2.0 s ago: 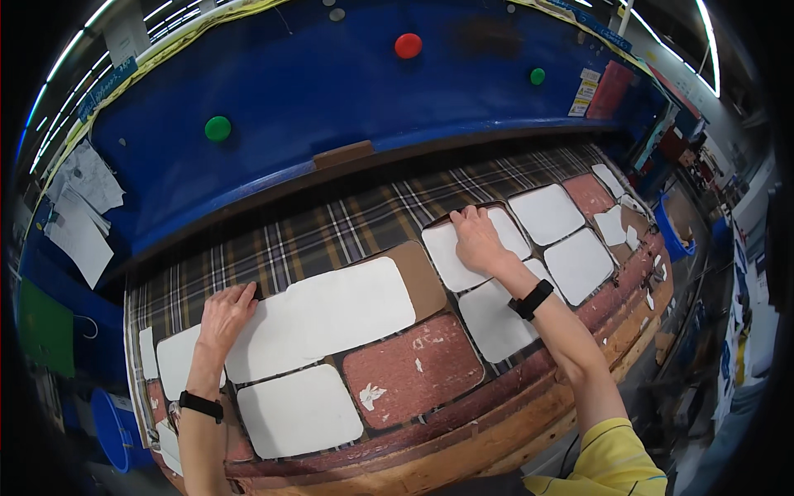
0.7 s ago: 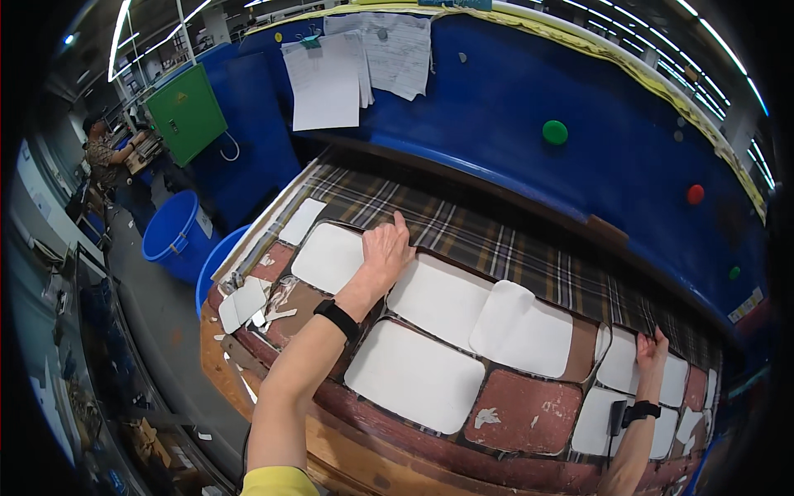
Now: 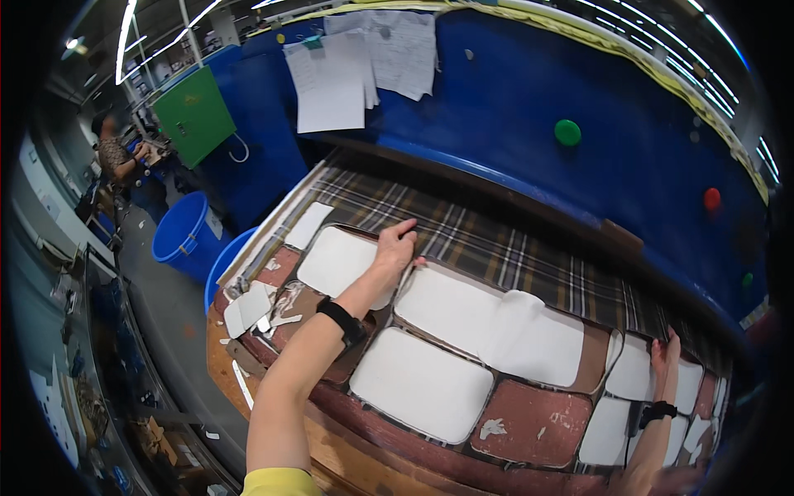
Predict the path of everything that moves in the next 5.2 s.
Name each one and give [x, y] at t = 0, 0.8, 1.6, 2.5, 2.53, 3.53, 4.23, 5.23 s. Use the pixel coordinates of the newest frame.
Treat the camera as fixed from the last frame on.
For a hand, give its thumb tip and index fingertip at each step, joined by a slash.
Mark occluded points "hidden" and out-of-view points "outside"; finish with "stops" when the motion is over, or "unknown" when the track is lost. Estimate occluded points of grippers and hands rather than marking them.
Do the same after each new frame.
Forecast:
plaid fabric sheet with backing layers: [502, 250] [497, 300] [576, 292] [594, 332] [594, 332] [673, 355] [679, 339] [692, 361]
left hand: [413, 234]/[413, 220] [354, 293]/[358, 281] [359, 285]/[350, 233] [318, 349]/[328, 311] [319, 343]/[327, 304] [630, 406]/[656, 388] [652, 381]/[664, 366] [668, 422]/[688, 402]
right hand: [670, 327]/[663, 324] [667, 387]/[660, 388] [649, 378]/[638, 391] [579, 463]/[583, 456] [574, 467]/[580, 459] [679, 400]/[681, 397] [647, 415]/[653, 408] [666, 479]/[670, 463]

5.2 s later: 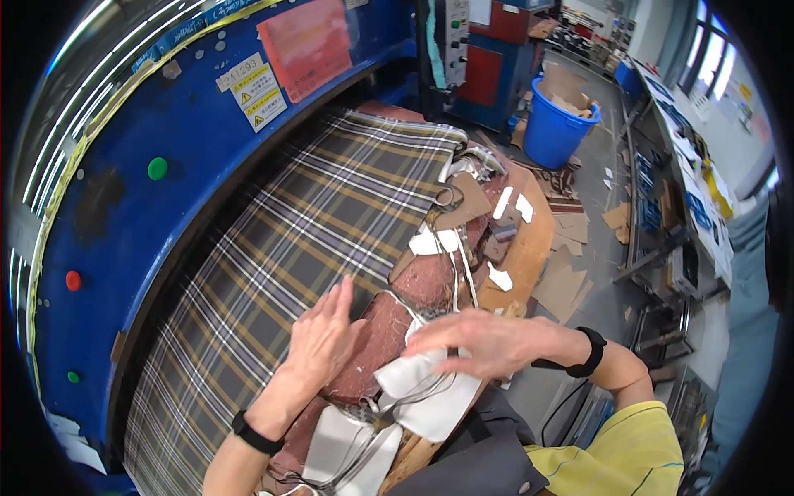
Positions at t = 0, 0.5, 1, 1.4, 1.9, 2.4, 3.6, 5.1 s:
plaid fabric sheet with backing layers: [267, 285] [289, 240] [277, 253] [288, 252] [266, 307] [266, 313] [295, 250] [330, 178]
white rounded cut piece: [428, 391] [437, 372] [437, 372] [437, 372] [437, 372] [439, 392] [524, 155] [517, 88]
left hand: [355, 323]/[343, 279] [331, 266]/[323, 239] [326, 269]/[320, 240] [336, 284]/[340, 249] [351, 288]/[349, 254] [357, 283]/[352, 263] [374, 302]/[360, 258] [438, 161]/[455, 143]
right hand: [440, 369]/[412, 356] [415, 250]/[400, 232] [382, 251]/[373, 238] [467, 256]/[446, 264] [466, 317]/[432, 315] [450, 364]/[426, 350] [571, 139]/[558, 155] [522, 86]/[517, 93]

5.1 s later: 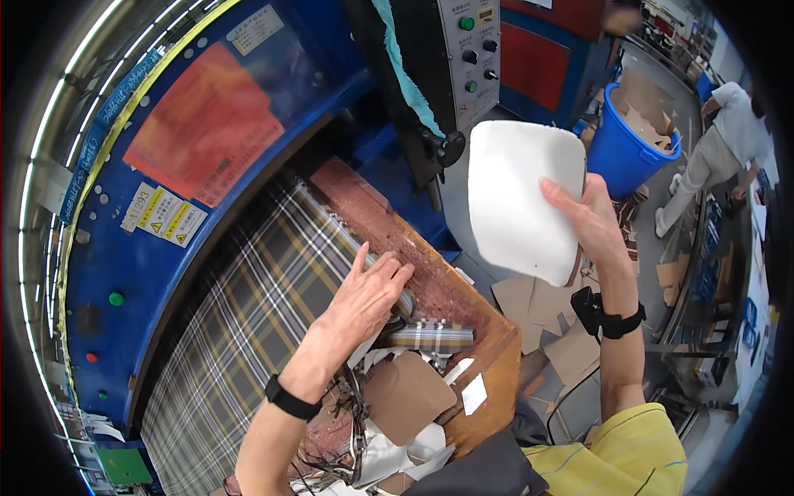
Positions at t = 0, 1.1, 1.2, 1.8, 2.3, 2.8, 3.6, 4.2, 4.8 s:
plaid fabric sheet with backing layers: [242, 322] [217, 318] [218, 330] [212, 389] [212, 407] [201, 425] [234, 333] stops
white rounded cut piece: [524, 201] [341, 237] [337, 243] hidden hidden hidden hidden hidden hidden
white rounded cut piece: hidden hidden hidden outside outside outside [200, 480] [265, 425] [531, 186]
left hand: [376, 295]/[412, 263] [343, 335]/[356, 314] [334, 335]/[355, 312] [256, 389]/[238, 356] outside outside [194, 493]/[178, 479] [212, 429]/[166, 388] [406, 321]/[450, 286]
right hand: [543, 185]/[534, 188] [330, 198]/[333, 195] [319, 201]/[326, 190] [432, 344]/[431, 346] [480, 295]/[481, 280] [432, 302]/[427, 291] [402, 345]/[396, 316] [354, 444]/[321, 370] [556, 193]/[547, 180]

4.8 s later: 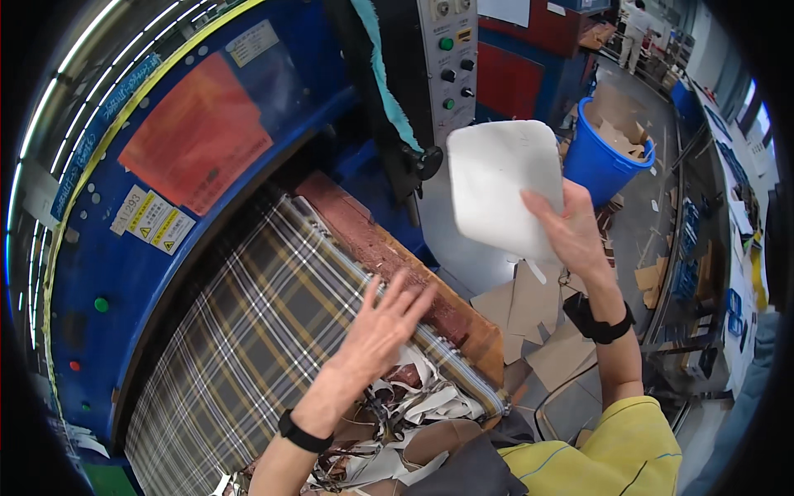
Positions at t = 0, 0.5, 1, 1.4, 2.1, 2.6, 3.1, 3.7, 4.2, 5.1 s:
plaid fabric sheet with backing layers: [242, 335] [220, 350] [229, 358] [196, 375] [196, 375] [196, 375] [196, 375] [159, 469] outside outside
white rounded cut piece: [504, 186] [411, 241] hidden hidden hidden hidden hidden hidden hidden hidden
left hand: [389, 325]/[431, 288] [322, 337]/[330, 303] [431, 400]/[456, 341] [367, 478]/[335, 431] outside outside outside outside outside outside
right hand: [527, 193]/[519, 183] [420, 225]/[414, 233] [380, 289]/[382, 291] [405, 289]/[415, 289] outside outside outside outside outside outside

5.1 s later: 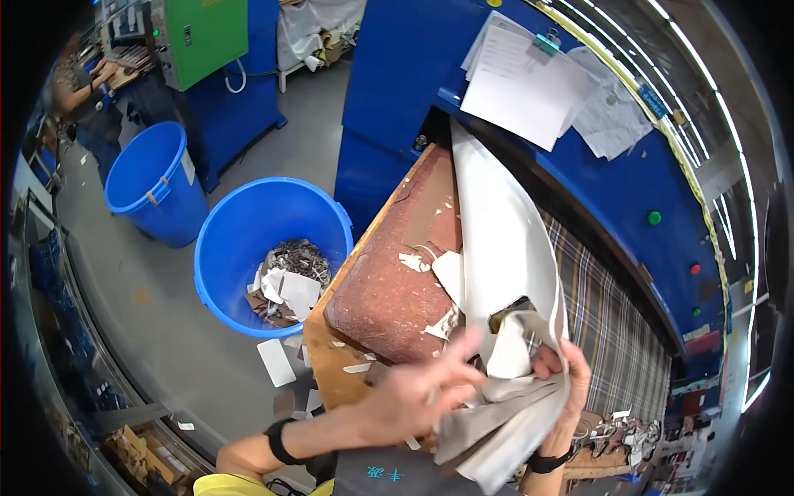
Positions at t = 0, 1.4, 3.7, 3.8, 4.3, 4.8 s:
plaid fabric sheet with backing layers: [558, 310] [593, 311] [569, 328] [557, 317] [578, 294] [584, 337]
white rounded cut fabric pieces: hidden hidden [578, 458] [598, 475] [593, 376] [553, 452]
left hand: [467, 394]/[466, 326] [409, 243]/[417, 199] [334, 271]/[340, 252] [343, 264]/[339, 238] [383, 292]/[383, 240] [389, 285]/[392, 241]
right hand: [567, 343]/[548, 337] [669, 277]/[635, 255] [579, 478]/[588, 477] [604, 484]/[606, 487] [634, 357]/[629, 358] [549, 474]/[547, 475]

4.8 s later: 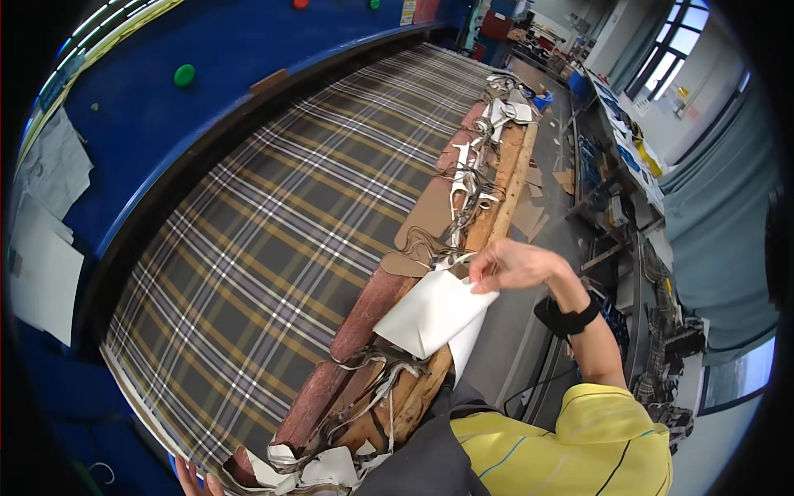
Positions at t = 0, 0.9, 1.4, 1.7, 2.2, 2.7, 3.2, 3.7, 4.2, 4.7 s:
plaid fabric sheet with backing layers: [279, 242] [244, 211] [244, 211] [244, 211] [244, 211] [244, 211] [244, 211] [244, 211] [244, 211] [206, 327]
white rounded cut fabric pieces: [434, 312] [554, 334] [286, 409] [231, 391] [241, 443] [189, 400] [199, 410] [193, 401] [179, 434] outside
left hand: [213, 476]/[180, 459] [213, 448]/[185, 419] [200, 353]/[211, 314] [212, 390]/[226, 376] [124, 388]/[129, 367] [146, 386]/[156, 355] [156, 397]/[169, 366] [158, 415]/[159, 368] [162, 459]/[166, 437] outside
right hand: [477, 293]/[480, 290] [549, 316]/[551, 312] [303, 346]/[309, 326] [207, 362]/[213, 348] [179, 391]/[173, 377] [163, 378]/[143, 343] [165, 384]/[167, 351] [165, 359]/[176, 341] [140, 360]/[156, 352] [239, 472]/[226, 495]

